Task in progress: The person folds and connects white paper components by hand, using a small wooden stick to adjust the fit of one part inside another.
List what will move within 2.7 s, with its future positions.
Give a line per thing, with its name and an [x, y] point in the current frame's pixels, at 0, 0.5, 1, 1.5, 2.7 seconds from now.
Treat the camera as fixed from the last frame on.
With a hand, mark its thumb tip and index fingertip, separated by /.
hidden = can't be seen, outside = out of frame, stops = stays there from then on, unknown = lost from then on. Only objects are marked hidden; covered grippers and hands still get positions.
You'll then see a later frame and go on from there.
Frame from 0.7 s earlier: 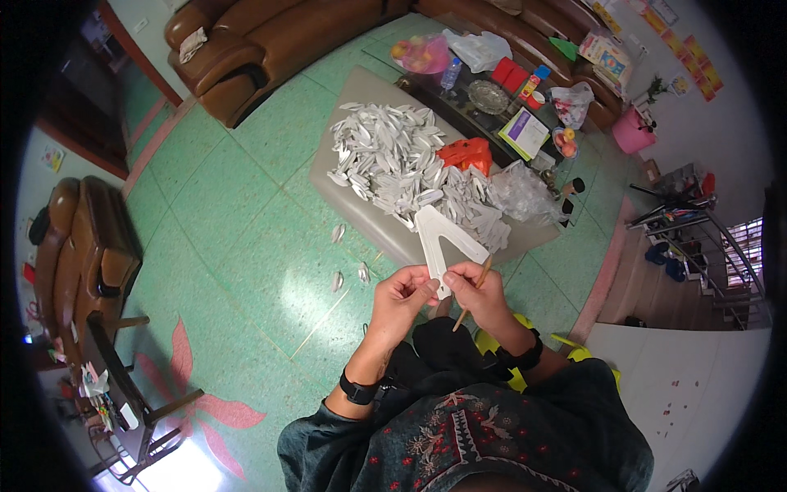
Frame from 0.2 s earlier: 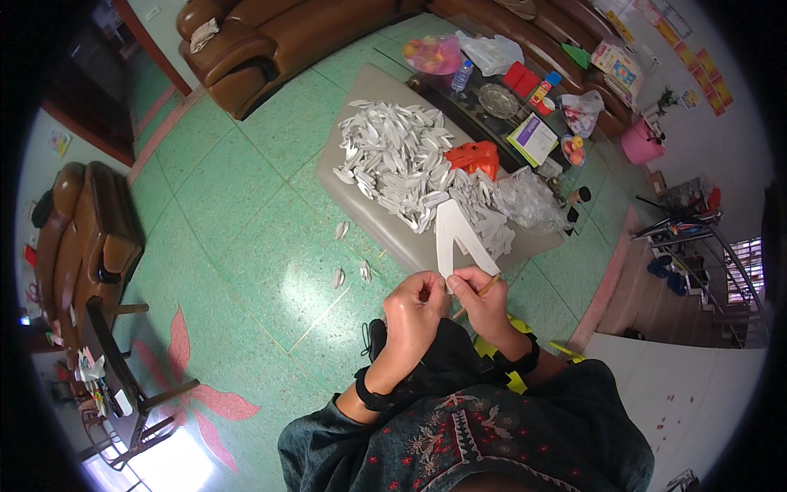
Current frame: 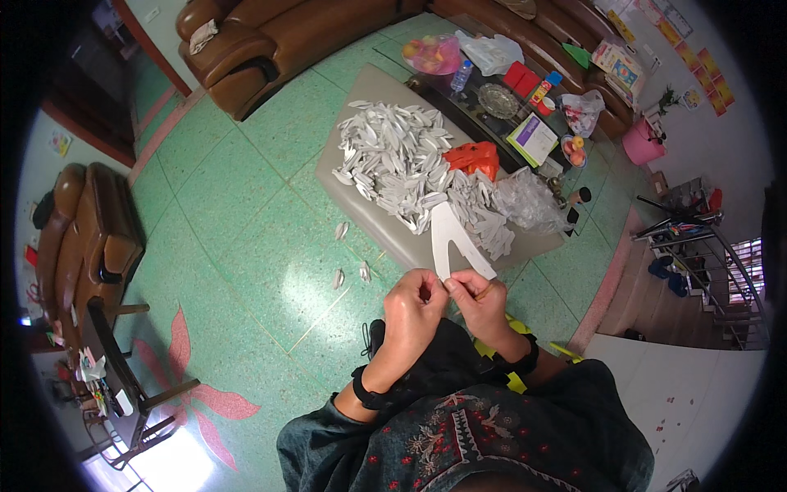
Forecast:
white V-shaped paper piece: [449, 231] [437, 226] [436, 224] [420, 228] [428, 259]
left hand: [439, 279]/[433, 280] [444, 257]/[445, 258] [445, 249]/[446, 249] [442, 252]/[441, 246] [425, 257]/[430, 256]

